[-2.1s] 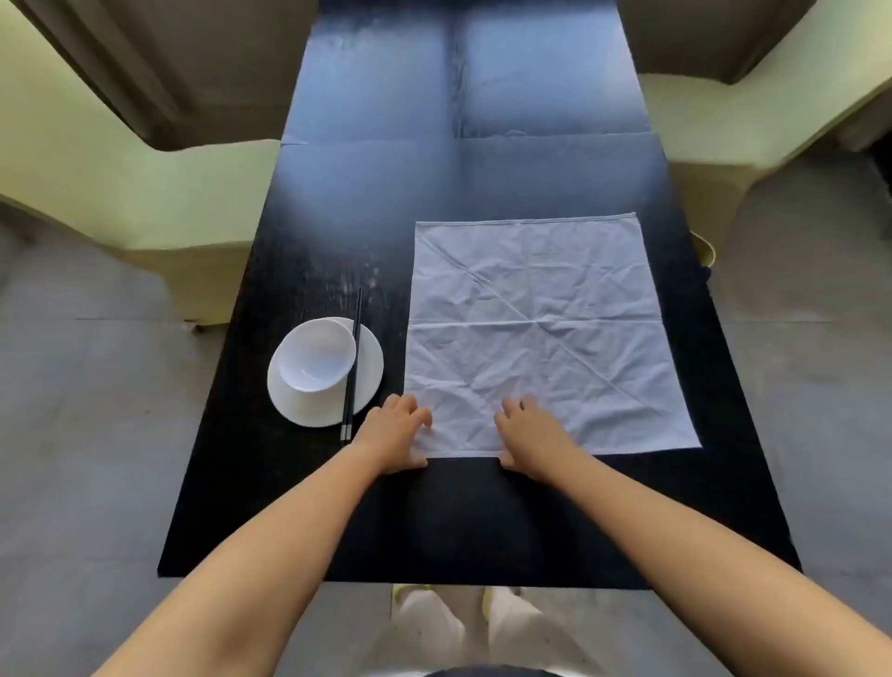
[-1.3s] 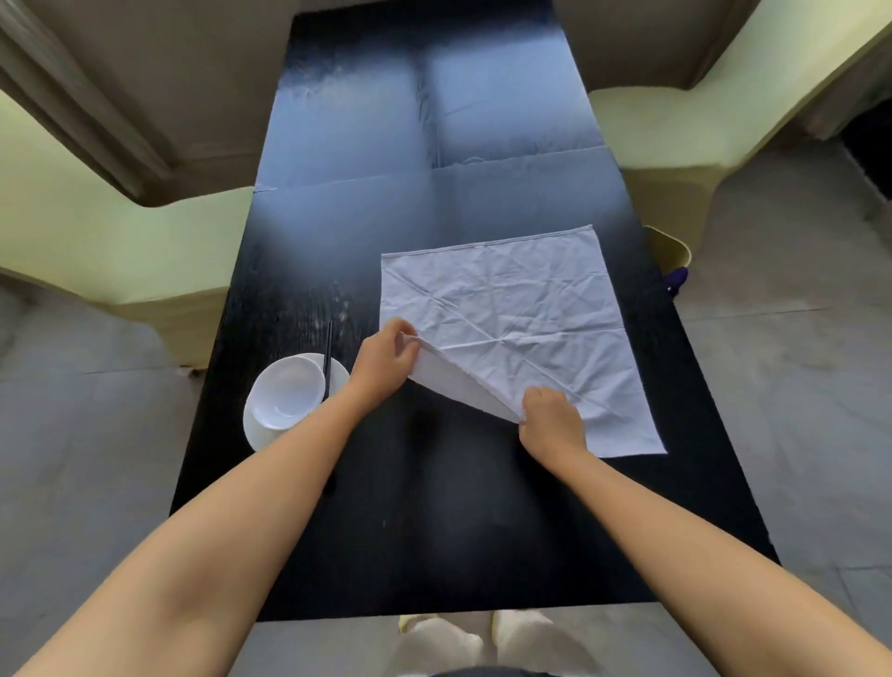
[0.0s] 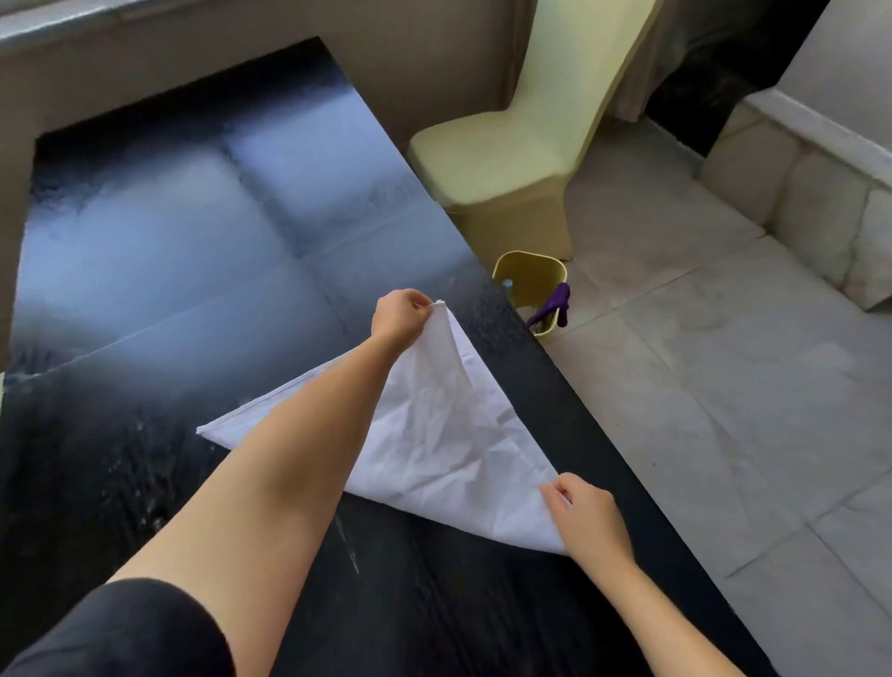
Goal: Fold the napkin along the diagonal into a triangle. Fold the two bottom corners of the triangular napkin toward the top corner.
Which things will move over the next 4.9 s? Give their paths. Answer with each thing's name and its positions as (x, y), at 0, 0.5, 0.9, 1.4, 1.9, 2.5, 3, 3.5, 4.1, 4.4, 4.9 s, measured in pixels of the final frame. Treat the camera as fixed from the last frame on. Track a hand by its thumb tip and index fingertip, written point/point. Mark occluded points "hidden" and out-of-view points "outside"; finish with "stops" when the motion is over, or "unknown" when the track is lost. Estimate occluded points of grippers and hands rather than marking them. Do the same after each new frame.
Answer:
white cloth napkin: (415, 436) (427, 438) (427, 433) (428, 431) (432, 429) (435, 412) (410, 408) (372, 388) (363, 372) (363, 364) (363, 376)
left hand: (428, 304)/(431, 308) (420, 310)/(426, 311) (415, 303)/(422, 303) (423, 301)/(427, 300) (429, 297)/(431, 296) (466, 389)/(455, 350) (352, 383)/(337, 352) (277, 460)/(242, 441) (206, 538)/(207, 524) (246, 548)/(236, 555) (253, 562)/(252, 568)
right hand: (549, 485)/(563, 514) (553, 474)/(562, 501) (563, 489)/(574, 499) (565, 490)/(575, 507) (558, 518)/(573, 514) (490, 470)/(492, 424) (462, 434)/(472, 402) (435, 368)/(422, 333) (339, 437)/(319, 399) (357, 415)/(340, 394) (298, 467)/(280, 464)

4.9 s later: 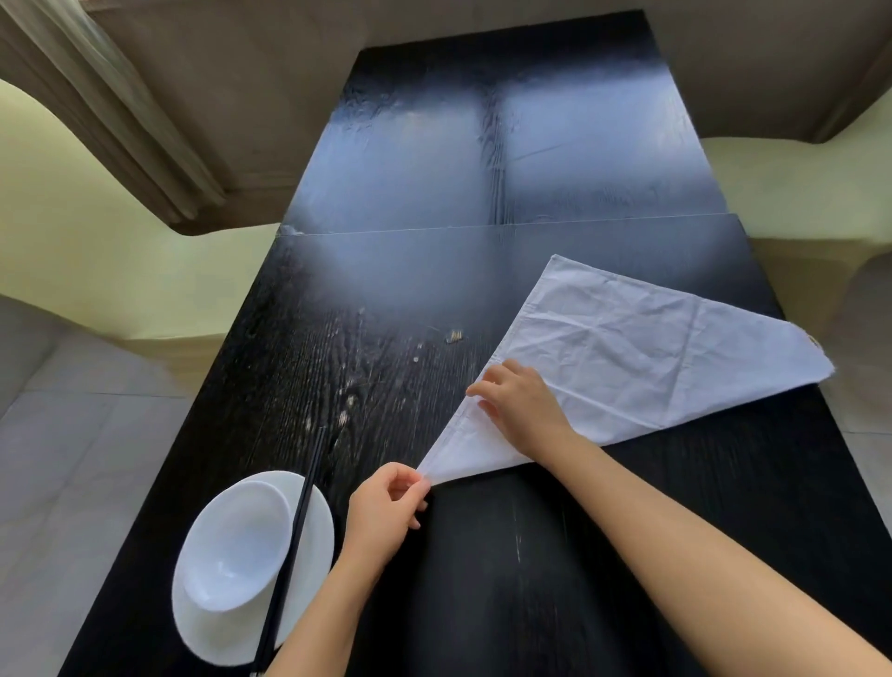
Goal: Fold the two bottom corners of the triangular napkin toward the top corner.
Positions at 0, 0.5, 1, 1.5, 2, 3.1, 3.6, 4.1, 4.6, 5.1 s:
white cloth napkin: (606, 363) (599, 361) (597, 360) (596, 364) (592, 375) (591, 378) (576, 377) (569, 369) (580, 366) (574, 371)
left hand: (426, 482)/(424, 488) (428, 495)/(423, 493) (420, 488)/(419, 497) (415, 492)/(411, 502) (394, 503)/(400, 507) (392, 504)/(398, 514) (377, 512)/(386, 515) (388, 494)/(389, 468) (491, 432)/(466, 396) (490, 425)/(461, 393)
right hand: (490, 417)/(478, 406) (476, 388)/(474, 389) (477, 392)/(474, 390) (480, 370)/(476, 375) (501, 348)/(489, 349) (497, 331)/(489, 334) (487, 334)/(477, 332) (478, 336)/(475, 338) (490, 341)/(488, 306) (521, 283)/(534, 254)

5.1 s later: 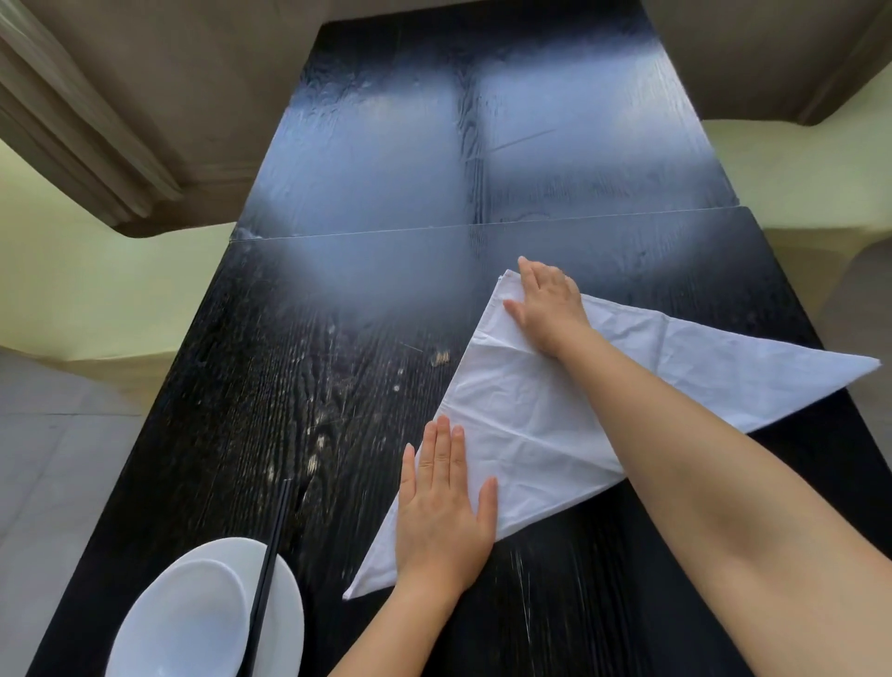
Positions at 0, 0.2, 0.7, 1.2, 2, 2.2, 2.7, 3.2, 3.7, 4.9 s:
white cloth napkin: (578, 398) (577, 402) (568, 399) (567, 395) (574, 386) (575, 385) (580, 390) (584, 388) (601, 387) (606, 379)
left hand: (485, 471)/(449, 429) (485, 473)/(450, 431) (485, 474)/(447, 433) (482, 478)/(441, 429) (556, 481)/(515, 420) (477, 525)/(439, 467) (472, 533)/(433, 476) (450, 546)/(424, 494) (386, 454)/(406, 461) (504, 283)/(501, 289)
right hand: (512, 295)/(525, 260) (525, 278)/(527, 275) (505, 273)/(507, 267) (601, 398)/(599, 351) (667, 376)/(662, 327) (668, 369)/(664, 326) (535, 515)/(506, 446) (663, 439)/(647, 385) (618, 489)/(620, 472) (619, 466)/(637, 477)

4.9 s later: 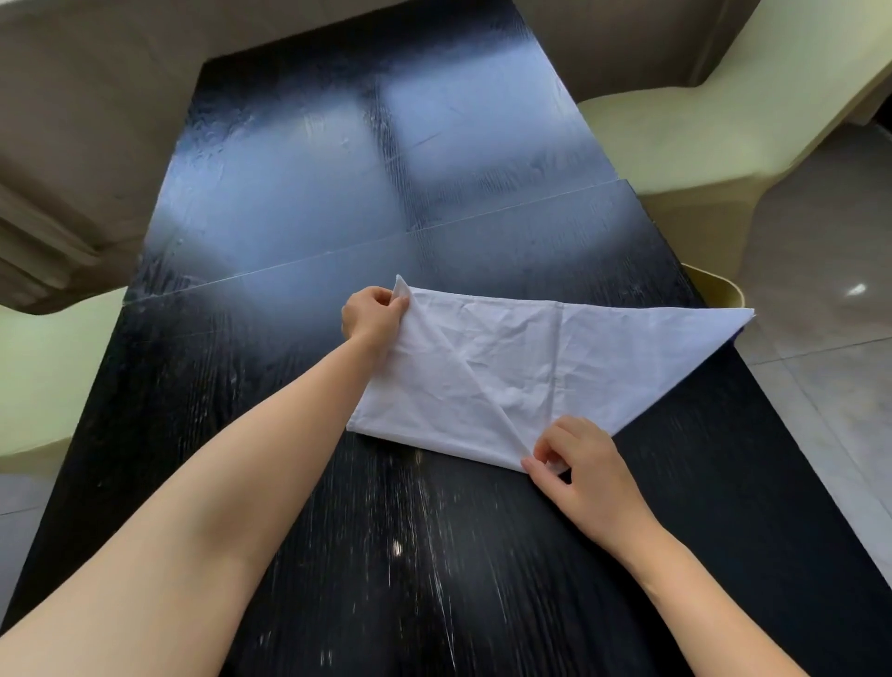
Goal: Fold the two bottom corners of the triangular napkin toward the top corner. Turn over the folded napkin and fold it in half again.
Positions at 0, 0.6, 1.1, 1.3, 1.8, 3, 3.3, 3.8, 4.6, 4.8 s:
white cloth napkin: (509, 374) (505, 377) (509, 369) (508, 369) (501, 389) (536, 549) (544, 543) (514, 541) (498, 593) (495, 583)
left hand: (401, 295)/(400, 301) (451, 357)/(436, 319) (443, 350)/(423, 308) (437, 329)/(413, 291) (429, 354)/(399, 314) (493, 676)/(433, 594) (525, 638)/(516, 558) (553, 643)/(521, 561) (477, 460)/(402, 415) (506, 479)/(467, 415)
right hand: (525, 461)/(543, 469) (534, 458)/(541, 451) (471, 458)/(487, 412) (483, 462)/(490, 419) (502, 473)/(500, 454) (611, 625)/(628, 551) (668, 561)/(655, 515) (617, 456)/(631, 496) (563, 580)/(515, 545) (566, 575)/(526, 544)

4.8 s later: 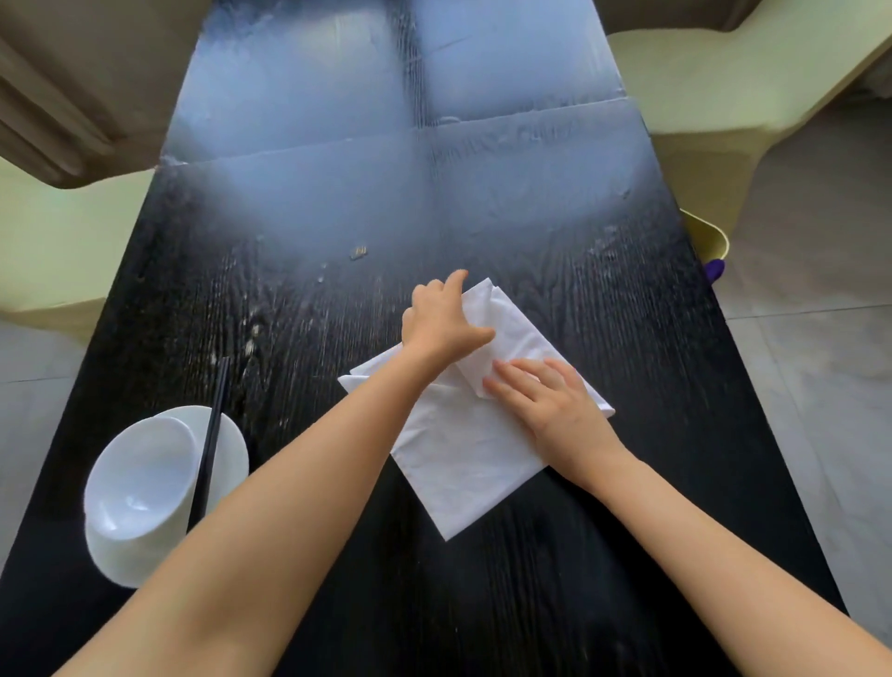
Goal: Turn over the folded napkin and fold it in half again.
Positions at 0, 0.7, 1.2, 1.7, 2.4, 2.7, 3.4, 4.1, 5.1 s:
white cloth napkin: (468, 402) (472, 398) (480, 400) (487, 401) (496, 398) (490, 395) (488, 398) (464, 414) (462, 416)
left hand: (487, 326)/(461, 278) (390, 362)/(385, 332) (399, 363)/(401, 337) (403, 368)/(401, 347) (406, 368)/(406, 353) (393, 363)/(387, 342) (448, 371)/(426, 327) (422, 391)/(385, 350) (483, 527)/(510, 448)
right hand: (525, 398)/(496, 372) (597, 401)/(591, 380) (625, 396)/(618, 399) (584, 372)/(597, 376) (619, 380)/(618, 376) (621, 365)/(618, 364) (546, 361)/(553, 321) (510, 411)/(521, 375) (598, 435)/(539, 429)

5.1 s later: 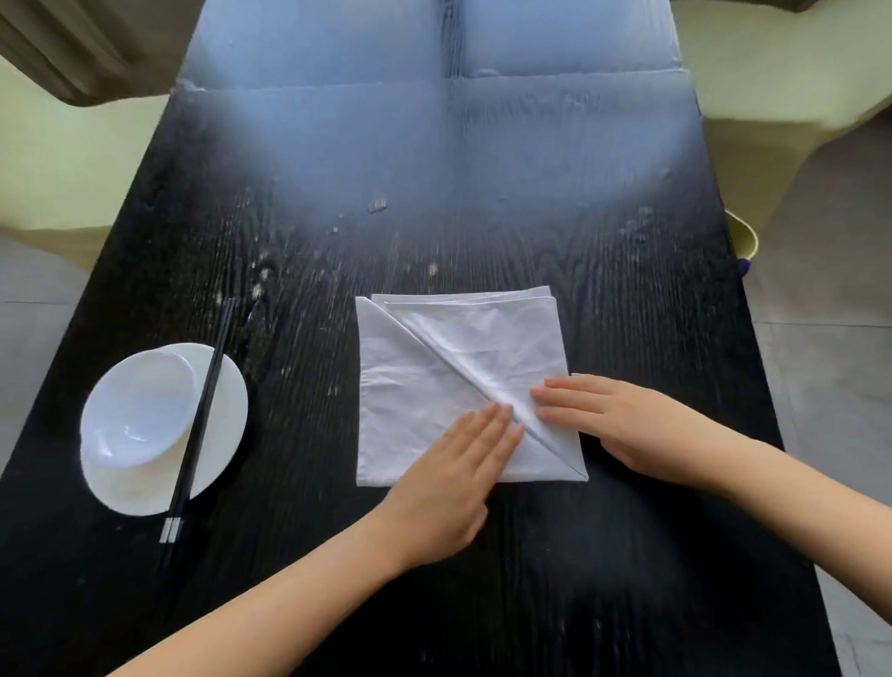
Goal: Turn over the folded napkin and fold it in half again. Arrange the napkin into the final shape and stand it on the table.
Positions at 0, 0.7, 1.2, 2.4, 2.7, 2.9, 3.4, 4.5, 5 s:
white cloth napkin: (466, 384) (463, 386) (482, 340) (478, 297) (477, 291) (482, 297) (474, 329) (498, 351) (500, 354)
left hand: (475, 495)/(511, 421) (551, 438)/(571, 426) (445, 247)/(476, 263) (400, 300)/(410, 290) (382, 291)/(389, 284) (369, 291)/(382, 296) (360, 289)/(359, 273) (497, 416)/(512, 408) (499, 428)/(521, 417)
right hand: (602, 418)/(543, 405) (565, 418)/(535, 393) (576, 342)/(556, 342) (567, 277)/(566, 266) (585, 267)/(569, 266) (601, 281)/(582, 278) (601, 294)/(572, 295) (513, 413)/(512, 385) (508, 419)/(502, 415)

